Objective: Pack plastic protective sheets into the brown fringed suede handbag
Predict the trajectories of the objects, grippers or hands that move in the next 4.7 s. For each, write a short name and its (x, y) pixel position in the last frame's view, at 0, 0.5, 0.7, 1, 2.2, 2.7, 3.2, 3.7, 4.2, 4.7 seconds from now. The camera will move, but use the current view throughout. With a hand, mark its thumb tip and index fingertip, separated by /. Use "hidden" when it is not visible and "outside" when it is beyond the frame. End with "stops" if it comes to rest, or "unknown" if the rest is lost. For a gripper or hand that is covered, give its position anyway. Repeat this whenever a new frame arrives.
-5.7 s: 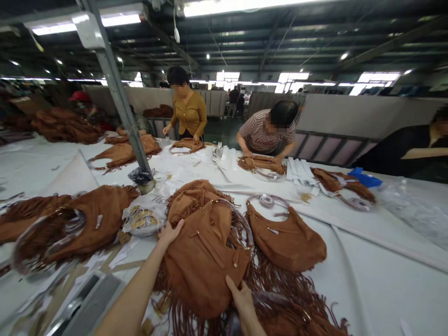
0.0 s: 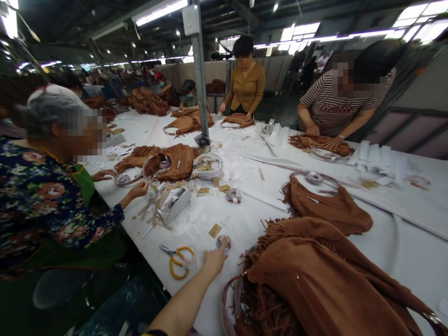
brown fringed suede handbag: (326, 285) (331, 296) (334, 303) (339, 313) outside (352, 334) (356, 335) outside outside (350, 334)
small translucent plastic sheet: (223, 243) (182, 266) (198, 272) (224, 281) outside outside outside outside outside outside
left hand: (229, 252)/(225, 240) (190, 262)/(183, 265) unknown

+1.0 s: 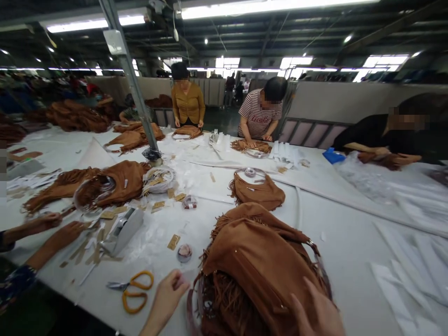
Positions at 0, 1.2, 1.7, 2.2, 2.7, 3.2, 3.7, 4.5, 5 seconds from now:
brown fringed suede handbag: (259, 261) (265, 277) (268, 272) (269, 272) (271, 274) (271, 271) (268, 273) (267, 268) (266, 269)
small translucent plastic sheet: (179, 281) (259, 328) (275, 326) (276, 325) (279, 317) (289, 321) (298, 313) (294, 320) (292, 327)
left hand: (187, 283)/(179, 288) (257, 330)/(254, 332) (276, 329)/(272, 331) (279, 324)/(272, 328) (279, 301)/(277, 313) (296, 309)/(288, 315) (283, 325)/(288, 316) (279, 314)/(282, 322) (281, 314)/(287, 320)
right hand: (293, 298)/(301, 281) (290, 322)/(283, 320) (299, 330)/(283, 319) (298, 330)/(291, 303) (303, 334)/(298, 303) (294, 328)/(289, 305) (302, 318)/(293, 314) (299, 321)/(291, 321) (296, 325)/(288, 305)

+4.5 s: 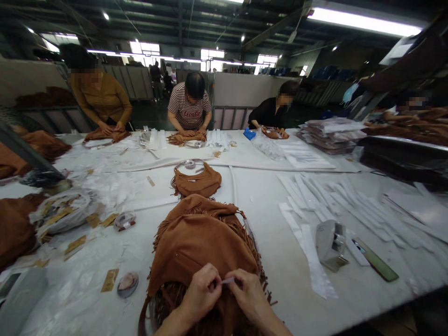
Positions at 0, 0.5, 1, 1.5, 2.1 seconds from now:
left hand: (217, 284)/(220, 288) (218, 283)/(224, 284) (215, 286)/(224, 285) (220, 302)/(227, 283) (220, 283)/(221, 288)
right hand: (230, 280)/(225, 284) (228, 284)/(222, 271) (230, 285)/(222, 281) (221, 283)/(222, 276) (232, 275)/(226, 272)

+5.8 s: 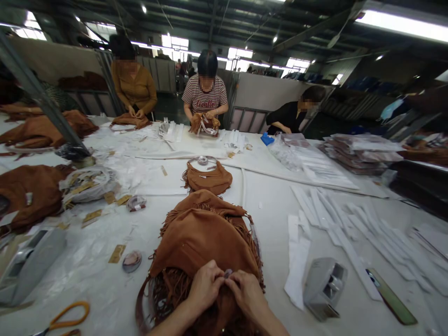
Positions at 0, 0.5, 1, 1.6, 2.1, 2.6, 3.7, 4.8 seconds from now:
small translucent plastic sheet: (227, 273) (226, 272) (228, 275) (229, 276) (228, 277) (229, 278) (231, 282) (227, 280)
left hand: (224, 276)/(225, 285) (222, 280)/(224, 285) (222, 278)/(227, 280) (222, 277)/(224, 282) (223, 276)/(224, 285) (225, 280)/(225, 285) (222, 297)/(230, 281) (224, 295)/(230, 281)
right hand: (228, 277)/(227, 287) (227, 274)/(225, 277) (228, 277)/(229, 286) (228, 278)/(228, 285) (229, 279)/(229, 287) (231, 279)/(228, 285) (232, 280)/(228, 282) (230, 274)/(228, 276)

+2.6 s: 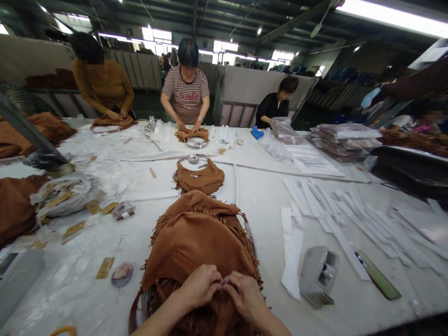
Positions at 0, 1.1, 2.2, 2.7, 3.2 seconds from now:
left hand: (220, 284)/(221, 290) (218, 303)/(226, 285) (220, 300)/(226, 284) (222, 314)/(225, 286) (179, 295)/(184, 280)
right hand: (226, 283)/(223, 289) (227, 284)/(223, 286) (225, 277)/(224, 279) (222, 272)/(222, 273) (220, 275)/(220, 270)

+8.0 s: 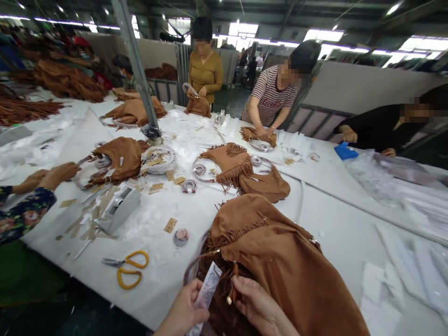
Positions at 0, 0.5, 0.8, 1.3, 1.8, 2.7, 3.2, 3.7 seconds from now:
brown fringed suede handbag: hidden (289, 274) (279, 259) (290, 273) (290, 276) (292, 282) stops
translucent plastic strip: (207, 289) (226, 302) (221, 288) (202, 287) (211, 289) (209, 302) (214, 293) (214, 290)
left hand: (211, 315)/(208, 295) (226, 291)/(229, 301) (223, 296)/(221, 301) (209, 286)/(200, 291) (217, 287)/(213, 293) (208, 300)/(205, 303) (220, 293)/(215, 297) (225, 282)/(221, 294)

